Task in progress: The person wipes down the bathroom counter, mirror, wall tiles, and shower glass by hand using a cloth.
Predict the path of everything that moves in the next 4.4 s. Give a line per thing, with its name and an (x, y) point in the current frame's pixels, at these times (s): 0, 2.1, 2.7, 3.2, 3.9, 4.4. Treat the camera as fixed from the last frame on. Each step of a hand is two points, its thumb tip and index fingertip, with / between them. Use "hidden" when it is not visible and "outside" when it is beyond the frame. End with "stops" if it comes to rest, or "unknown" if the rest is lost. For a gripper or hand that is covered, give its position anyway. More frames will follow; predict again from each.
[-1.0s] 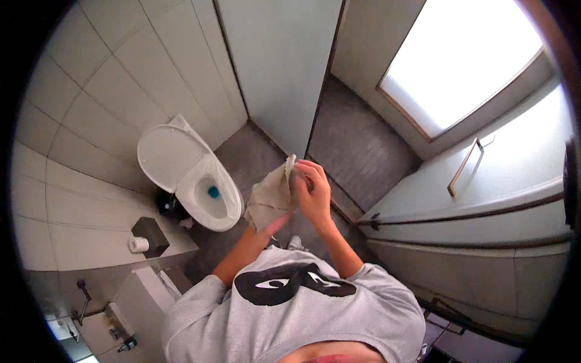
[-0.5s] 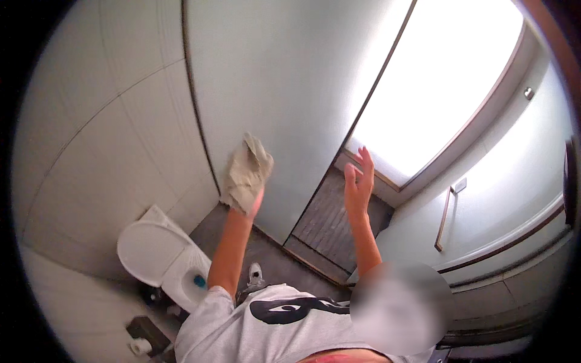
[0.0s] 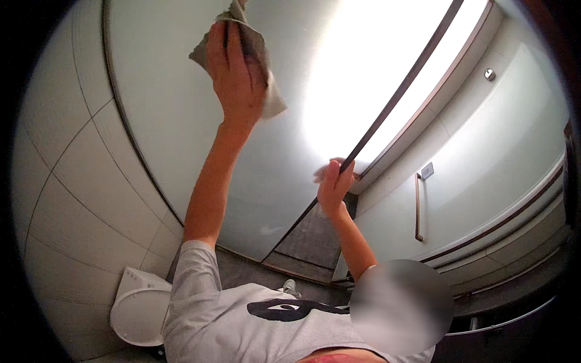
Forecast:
beige cleaning cloth: (241, 59) outside (378, 33) (229, 9) (129, 76) (260, 90)
left hand: (258, 56)/(236, 30) outside (388, 36)/(412, 29) outside (138, 63)/(123, 55) (268, 99)/(261, 67)
right hand: (334, 159)/(331, 158) (332, 160)/(322, 160) (329, 161)/(318, 162) (344, 164)/(333, 166) (375, 168)/(356, 178) (382, 167)/(364, 178)

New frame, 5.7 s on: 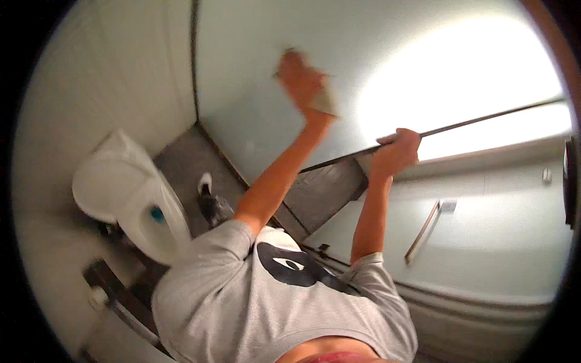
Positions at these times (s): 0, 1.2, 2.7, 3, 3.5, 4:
beige cleaning cloth: (307, 83) (312, 129) (242, 142) (195, 148) (162, 201) hidden
left hand: (313, 73)/(292, 55) (313, 124)/(303, 111) (235, 128)/(247, 119) (188, 136)/(198, 124) (152, 179)/(161, 167) (125, 195)/(130, 176)
right hand: (401, 125)/(390, 126) (443, 138)/(426, 140) (396, 141)/(388, 145) (316, 130)/(334, 121) (167, 136)/(187, 40) unknown

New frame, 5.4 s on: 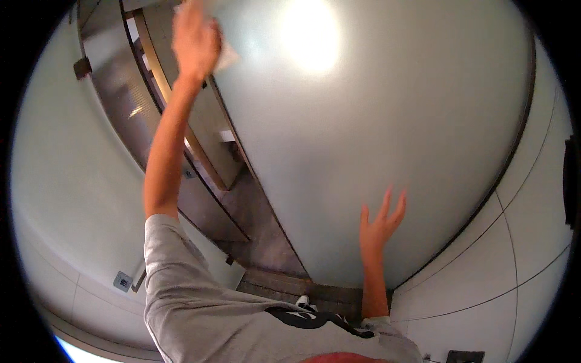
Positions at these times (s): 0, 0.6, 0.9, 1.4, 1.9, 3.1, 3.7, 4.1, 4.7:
beige cleaning cloth: (209, 41) (248, 50) (317, 129) (278, 106) (273, 98) (366, 110) (384, 128) (405, 138) (455, 112)
left hand: (221, 17)/outside (272, 46)/(262, 19) (312, 131)/(325, 105) (287, 110)/(277, 80) (287, 103)/(276, 74) (356, 94)/(373, 68) (372, 123)/(402, 103) (398, 132)/(426, 121) (458, 98)/(481, 83)
right hand: (368, 207)/(392, 190) (375, 205)/(396, 184) (377, 201)/(402, 181) (380, 204)/(401, 182) (377, 210)/(399, 188) (380, 211)/(397, 191) (381, 210)/(396, 191) (378, 213)/(392, 193) (369, 224)/(377, 208)

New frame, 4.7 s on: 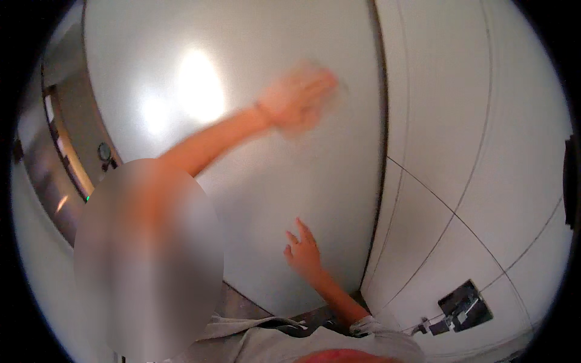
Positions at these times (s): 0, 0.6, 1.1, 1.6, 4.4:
beige cleaning cloth: (310, 95) (321, 23) (275, 71) outside hidden
left hand: (309, 82)/(326, 57) (337, 37)/(348, 17) (280, 76)/(288, 44) outside (250, 153)/(259, 124)
right hand: (288, 233)/(287, 216) (299, 268)/(300, 260) (289, 249)/(291, 229) (292, 225)/(308, 194) (301, 292)/(304, 288)

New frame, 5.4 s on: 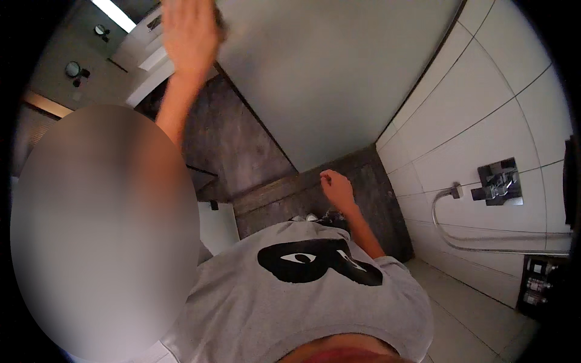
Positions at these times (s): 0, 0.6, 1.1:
beige cleaning cloth: (204, 20) (248, 65) (255, 96)
left hand: (211, 10)/outside (255, 80)/(256, 55) (277, 79)/(267, 83)
right hand: (323, 176)/(323, 173) (337, 190)/(335, 183) (378, 114)/(369, 102)

